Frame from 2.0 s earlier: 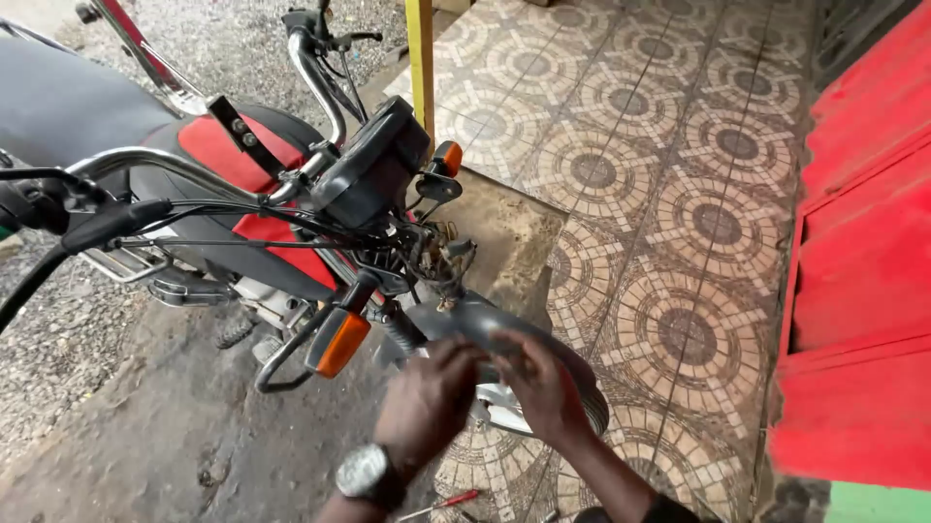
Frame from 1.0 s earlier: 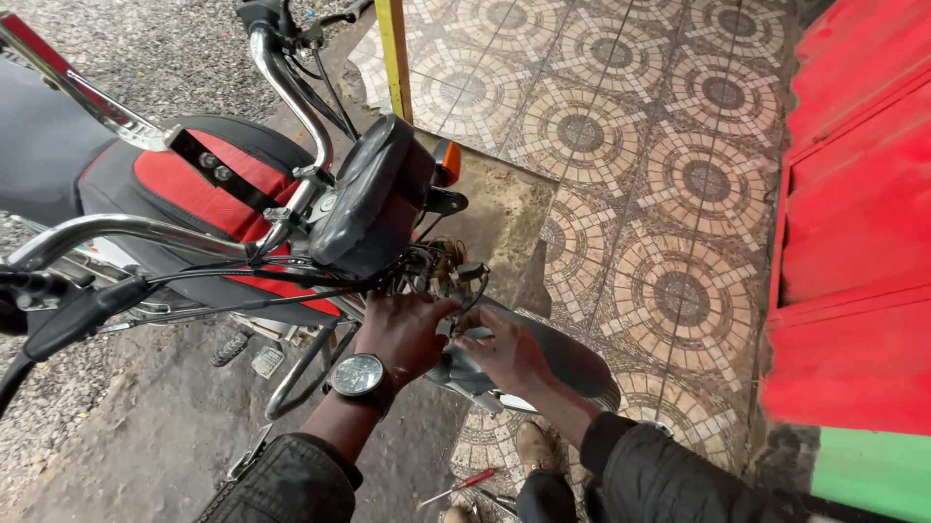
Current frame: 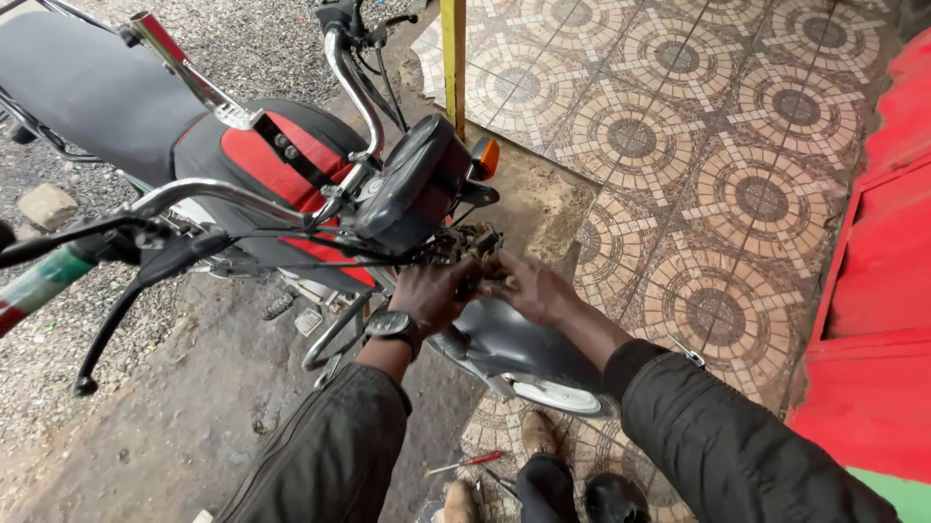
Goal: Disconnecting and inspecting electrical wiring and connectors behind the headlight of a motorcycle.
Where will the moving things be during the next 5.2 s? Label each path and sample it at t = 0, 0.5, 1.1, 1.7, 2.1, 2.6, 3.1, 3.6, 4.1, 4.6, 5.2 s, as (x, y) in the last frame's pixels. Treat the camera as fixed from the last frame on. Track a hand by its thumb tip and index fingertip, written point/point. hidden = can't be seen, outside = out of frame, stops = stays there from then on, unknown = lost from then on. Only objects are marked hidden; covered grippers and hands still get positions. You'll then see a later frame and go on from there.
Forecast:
left hand: (474, 294)/(466, 279) (476, 295)/(464, 295) (479, 292)/(474, 289) (481, 285)/(478, 289) (509, 294)/(510, 293) (504, 293)/(508, 309) (502, 288)/(501, 309) (496, 292)/(494, 305) (495, 289)/(495, 300) (478, 288)/(475, 299) (487, 312)/(481, 333)
right hand: (487, 290)/(487, 272) (479, 297)/(479, 260) (484, 286)/(475, 271) (488, 285)/(474, 273) (507, 289)/(490, 279) (515, 287)/(498, 289) (508, 294)/(490, 291) (506, 290)/(490, 289) (502, 285)/(493, 293) (514, 266)/(508, 273) (545, 248)/(544, 267)

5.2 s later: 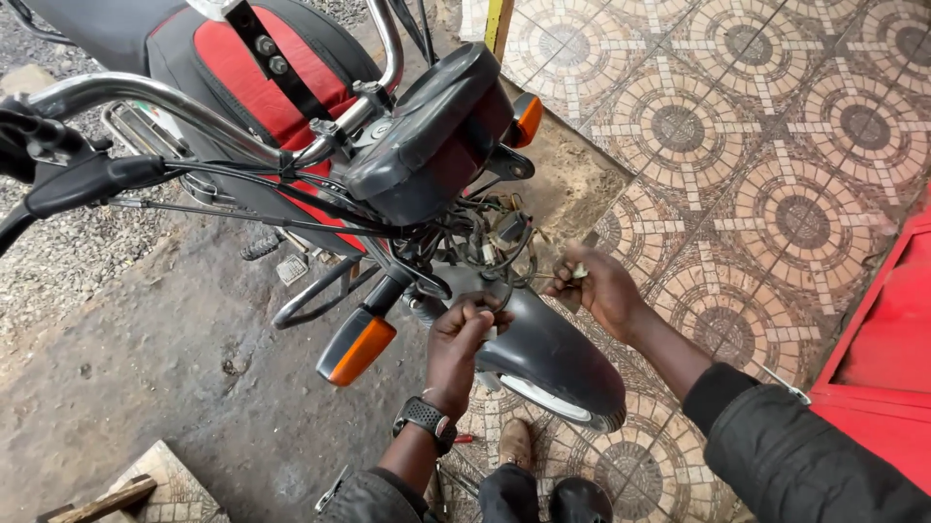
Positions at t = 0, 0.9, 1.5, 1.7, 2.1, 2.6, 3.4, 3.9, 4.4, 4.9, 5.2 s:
wiring harness with plastic connectors: (492, 241) (483, 241) (482, 257) (476, 260) (478, 261) (480, 263) (476, 253) stops
left hand: (492, 314)/(480, 339) (536, 297)/(522, 323) (533, 336)/(533, 323) (515, 325)/(521, 306) (501, 331)/(510, 323) (482, 360)/(447, 325) (499, 345)/(486, 331) (493, 339)/(482, 325) (530, 343)/(502, 324) (515, 331)/(502, 331) (511, 330)/(499, 336)
right hand: (574, 246)/(569, 268) (515, 237)/(515, 221) (526, 302)/(516, 267) (517, 326)/(513, 293) (494, 324)/(504, 309) (503, 342)/(508, 318) (494, 333)/(461, 316) (501, 329)/(498, 311) (510, 316)/(507, 306) (515, 319)/(505, 304) (515, 316)/(510, 310)

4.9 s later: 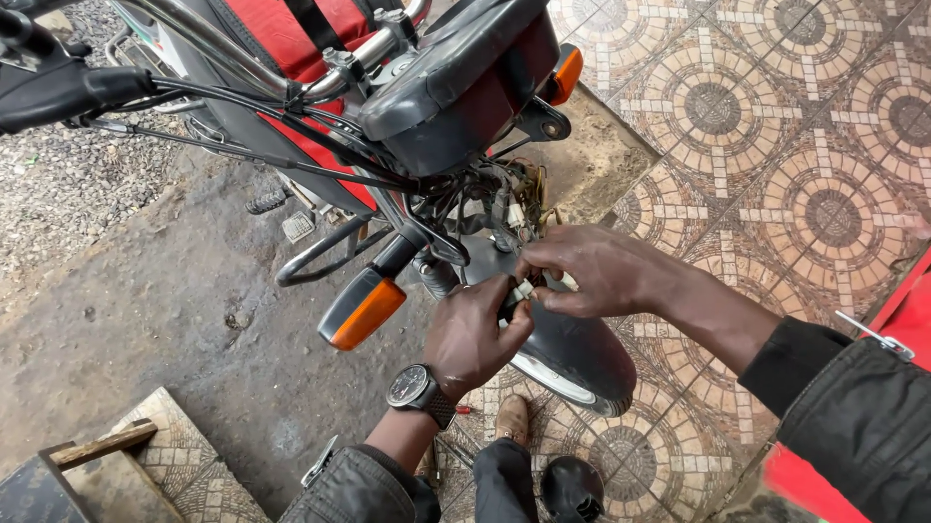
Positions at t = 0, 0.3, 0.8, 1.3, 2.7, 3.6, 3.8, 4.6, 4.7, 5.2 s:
left hand: (538, 306)/(522, 306) (533, 306)/(518, 311) (521, 298)/(515, 304) (516, 282)/(515, 295) (526, 289)/(521, 306) (529, 278)/(517, 228) (525, 246)/(517, 229) (513, 252)/(500, 255) (506, 250)/(488, 245) (503, 231)/(483, 247)
right hand: (537, 294)/(526, 277) (536, 291)/(531, 284) (530, 279)/(520, 278) (527, 271)/(510, 264) (541, 282)/(523, 275) (576, 272)/(556, 263) (558, 280)/(546, 268) (515, 260)/(519, 232) (517, 258)/(522, 231) (533, 247)/(531, 234)

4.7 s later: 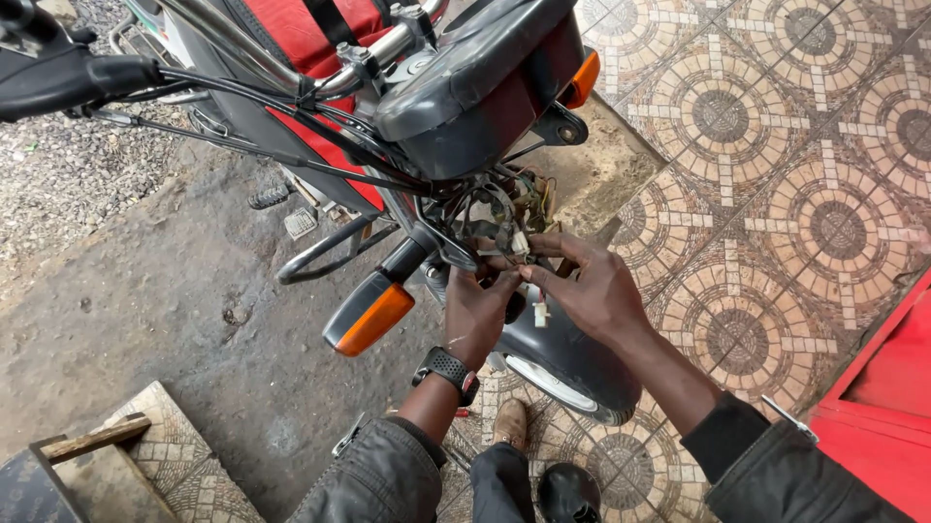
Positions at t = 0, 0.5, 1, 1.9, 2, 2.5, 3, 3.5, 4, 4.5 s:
wiring harness with plastic connectors: (509, 228) (517, 230) (519, 229) (523, 215) (522, 213) (520, 213) (516, 212) (518, 217) (529, 230) (521, 231)
left hand: (517, 260)/(497, 255) (515, 242)/(493, 257) (502, 244)/(502, 273) (531, 218)/(547, 238) (535, 215)/(553, 233) (514, 218)/(541, 234) (513, 221)/(535, 242) (511, 206)/(532, 225) (521, 220)/(539, 235) (528, 264)/(512, 232)
right hand: (528, 269)/(534, 242) (544, 259)/(542, 245) (544, 260)/(530, 258) (535, 257)/(523, 250) (547, 257)/(532, 256) (535, 246)/(526, 256) (531, 253)/(524, 261) (532, 253)/(526, 262) (574, 265)/(555, 252) (528, 263)/(534, 245)

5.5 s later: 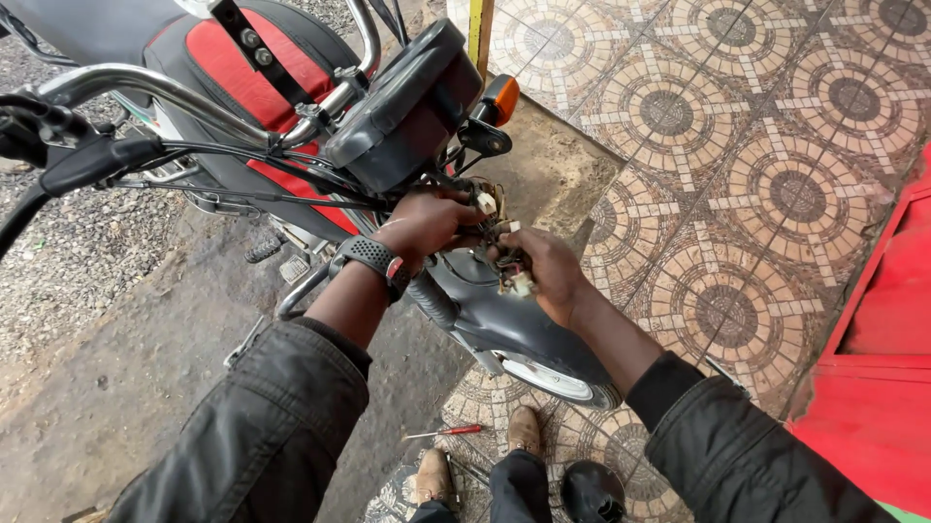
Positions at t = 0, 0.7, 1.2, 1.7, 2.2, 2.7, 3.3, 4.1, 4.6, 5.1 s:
wiring harness with plastic connectors: (490, 227) (485, 227) (481, 222) (485, 230) (472, 215) (468, 220) (464, 222) (477, 221) (471, 221) (469, 218)
left hand: (489, 213)/(475, 202) (477, 246)/(469, 235) (477, 240)/(466, 229) (448, 183)/(463, 198) (501, 250)/(476, 187) (500, 269)/(481, 246) (510, 272)/(501, 281) (496, 268)/(498, 278) (494, 274)/(487, 255) (516, 257)/(506, 241)
right hand: (502, 237)/(490, 236) (500, 235)/(489, 250) (492, 229)/(489, 241) (507, 274)/(500, 280) (473, 330)/(479, 305) (493, 355)/(500, 332) (463, 261)/(490, 179) (532, 208)/(521, 188) (538, 210)/(496, 196) (508, 220)/(510, 222)

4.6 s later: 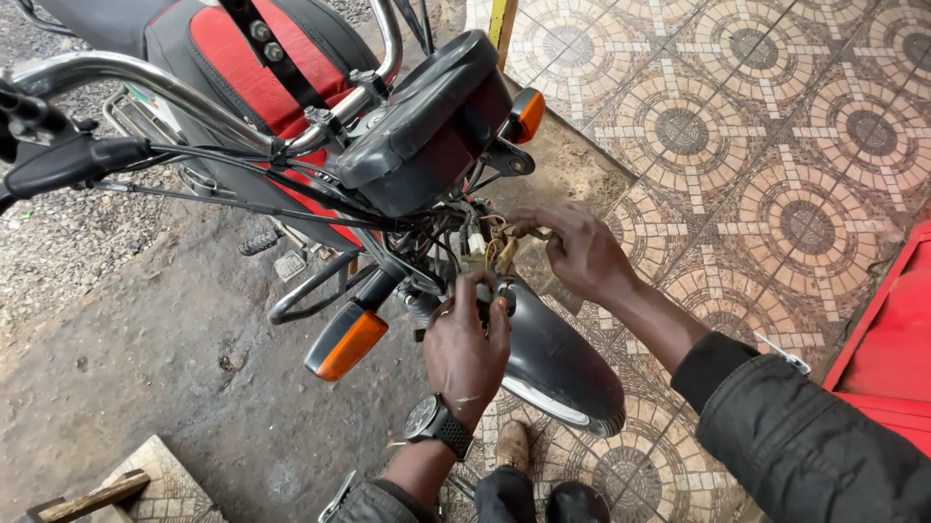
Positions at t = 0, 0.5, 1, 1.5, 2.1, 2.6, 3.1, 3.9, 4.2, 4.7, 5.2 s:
left hand: (502, 304)/(497, 284) (527, 289)/(518, 270) (513, 276)/(505, 276) (507, 285)/(502, 295) (530, 312)/(501, 311) (520, 290)/(499, 301) (509, 289)/(483, 308) (514, 280)/(514, 286) (509, 280)/(495, 268) (508, 268)/(513, 273) (522, 263)/(526, 277)
right hand: (552, 237)/(510, 219) (521, 247)/(524, 249) (528, 277)/(522, 267) (523, 283)/(515, 264) (524, 294)/(504, 271) (517, 284)/(522, 276) (520, 275)/(527, 267) (522, 252)/(525, 237) (522, 253)/(529, 244) (523, 248)/(523, 245) (515, 247)/(514, 231)

